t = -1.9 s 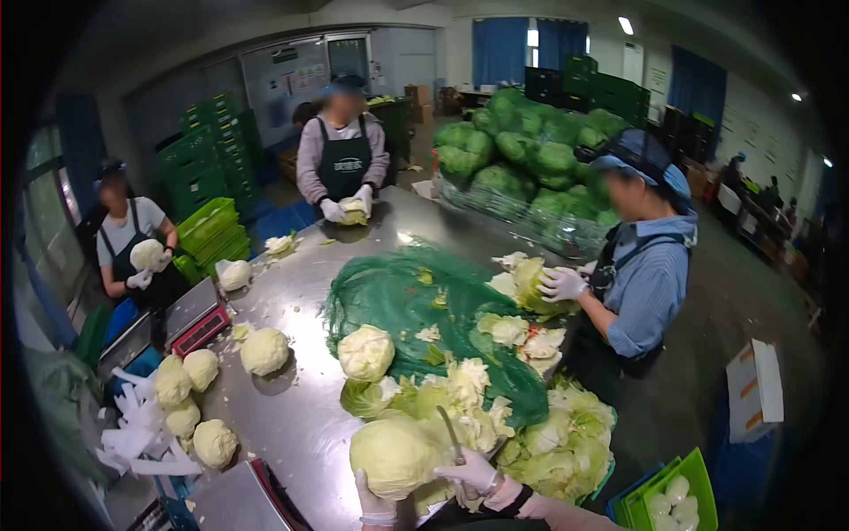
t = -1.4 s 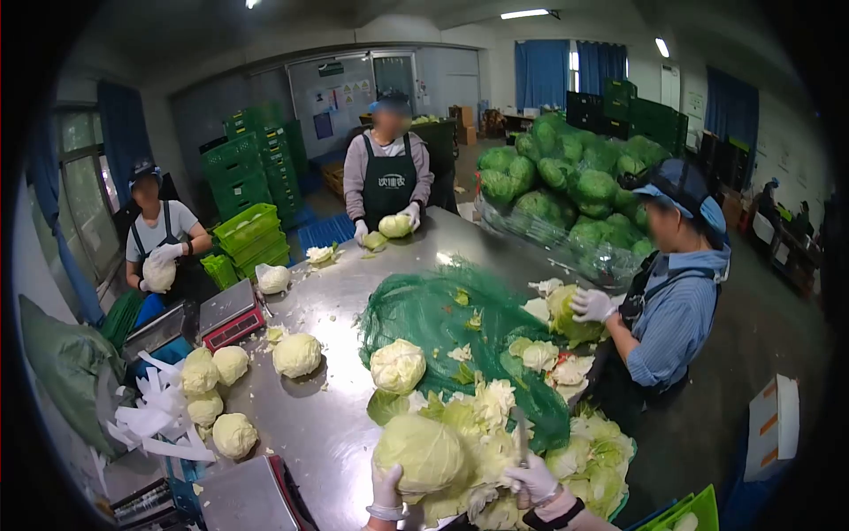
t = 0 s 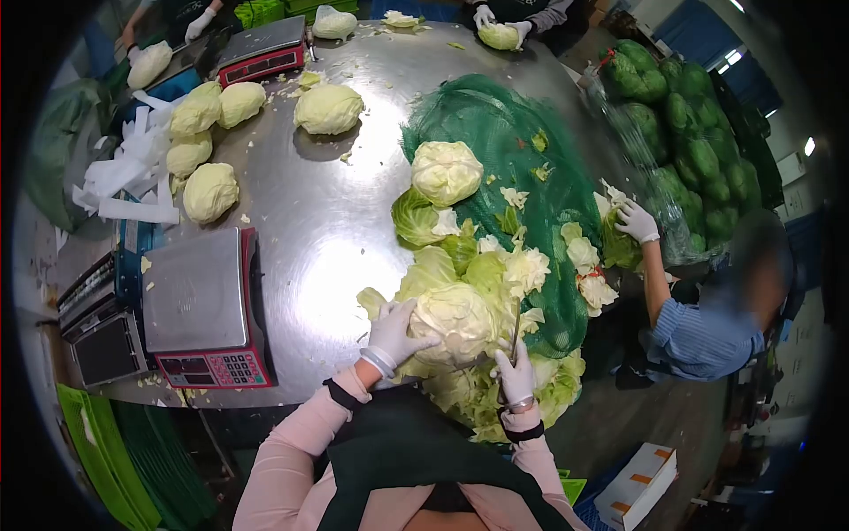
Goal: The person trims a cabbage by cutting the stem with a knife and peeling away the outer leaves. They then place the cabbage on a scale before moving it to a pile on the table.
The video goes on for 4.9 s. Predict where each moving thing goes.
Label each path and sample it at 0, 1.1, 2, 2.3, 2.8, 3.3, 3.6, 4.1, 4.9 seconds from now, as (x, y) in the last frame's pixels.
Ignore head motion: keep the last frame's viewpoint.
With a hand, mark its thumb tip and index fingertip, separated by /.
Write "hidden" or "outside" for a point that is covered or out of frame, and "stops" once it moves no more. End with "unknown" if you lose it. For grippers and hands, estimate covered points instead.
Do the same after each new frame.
pale green cabbage: (451, 325) (447, 325) (405, 364) (409, 365) (402, 371) (426, 362) (414, 363) (380, 337) (388, 300)
curved knife: (515, 335) (465, 319) (405, 398) (405, 405) (428, 376) (449, 348) (413, 379) (481, 304) (473, 317)
left hand: (435, 341)/(412, 299) (441, 342)/(433, 290) (380, 384)/(373, 350) (377, 385)/(380, 346) (372, 383)/(367, 344) (409, 390)/(416, 339) (402, 396)/(402, 352) (372, 362)/(360, 312) (363, 332)/(351, 280)
right hand: (497, 352)/(508, 333) (468, 334)/(477, 312) (424, 404)/(413, 371) (437, 394)/(419, 369) (461, 375)/(470, 330) (444, 385)/(454, 350) (419, 401)/(433, 359) (469, 327)/(470, 317) (480, 327)/(454, 322)

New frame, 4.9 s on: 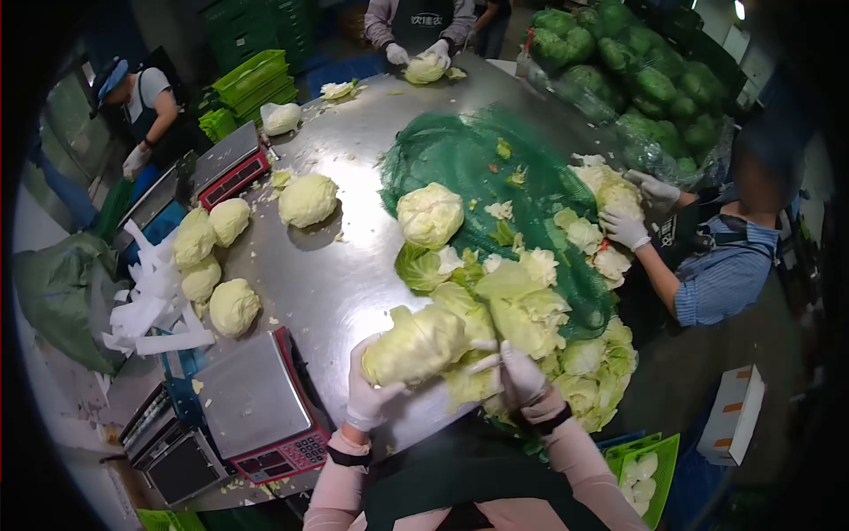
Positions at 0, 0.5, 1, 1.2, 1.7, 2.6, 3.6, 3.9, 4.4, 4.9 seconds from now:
pale green cabbage: (414, 348) (457, 367) (474, 370) (484, 376) (474, 362) (451, 367) (333, 263) (282, 248) (261, 243) (261, 243)
pale green cabbage: (430, 215) (430, 215) (430, 215) (430, 215) (430, 215) (430, 215) (430, 215) (430, 215) (430, 215) (416, 198)
curved knife: (496, 335) (506, 331) (523, 331) (530, 330) (553, 330) (510, 333) (504, 330) (522, 337) (488, 333) (511, 326)
torn cabbage leaf strip: hidden hidden (408, 378) (331, 331) (299, 296) stops
left hand: (402, 382)/(378, 342) (437, 400)/(417, 372) (406, 393)/(402, 368) (343, 367)/(359, 353) (470, 412)/(440, 353) (423, 408)/(419, 363) (338, 287)/(309, 263) (290, 267)/(263, 239) (405, 235)/(380, 201) (421, 207)/(397, 189)
right hand: (504, 340)/(483, 345) (508, 358)/(482, 352) (529, 368)/(496, 361) (535, 375)/(503, 361) (541, 353)/(527, 339) (511, 381)/(483, 348) (488, 354)/(481, 347) (505, 357)/(496, 354) (477, 354)/(469, 352) (500, 349)/(491, 346)

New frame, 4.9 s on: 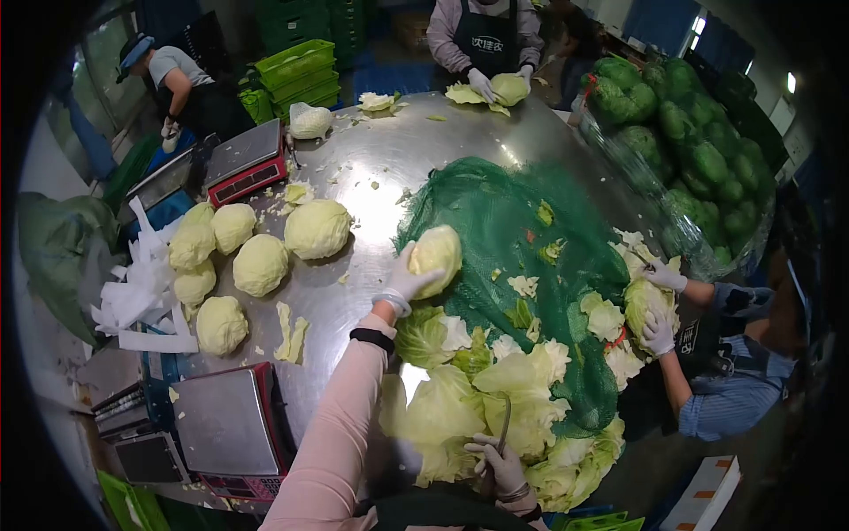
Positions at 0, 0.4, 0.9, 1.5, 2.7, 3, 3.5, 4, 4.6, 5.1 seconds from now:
pale green cabbage: (435, 259) (386, 306) (417, 437) (386, 455) (424, 471) (422, 489) (415, 487) (373, 472) (348, 442) (290, 301)
curved knife: (504, 425) (500, 407) (490, 431) (449, 468) (474, 471) (550, 450) (476, 425) (464, 429) (462, 437) (451, 453)
left hand: (438, 276)/(416, 245) (359, 320)/(375, 295) (403, 477)/(373, 416) (353, 466)/(373, 434) (388, 477)/(395, 438) (411, 509)/(383, 447) (400, 518)/(410, 502) (362, 489)/(358, 435) (368, 442)/(348, 400) (281, 304)/(260, 309)
right hand: (487, 446)/(478, 438) (472, 435)/(475, 415) (460, 458)/(457, 423) (423, 481)/(442, 481) (463, 487)/(472, 491) (534, 459)/(510, 463) (478, 455)/(447, 441) (454, 464)/(438, 454) (428, 457)/(437, 436) (441, 475)/(439, 465)

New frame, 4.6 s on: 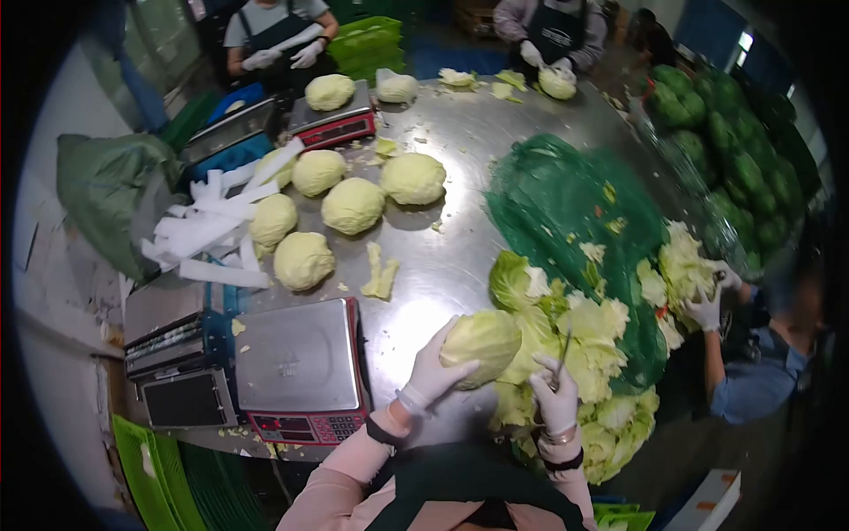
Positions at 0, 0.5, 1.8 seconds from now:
pale green cabbage: (480, 348) (395, 234) (471, 255)
curved knife: (561, 358) (536, 386) hidden
green mesh sack: (581, 220) (581, 220) (613, 309)
left hand: (475, 364)/(457, 324) (380, 239)/(351, 245) (595, 458)/(608, 439)
right hand: (529, 379)/(537, 359) (527, 407)/(522, 399) (600, 427)/(614, 414)

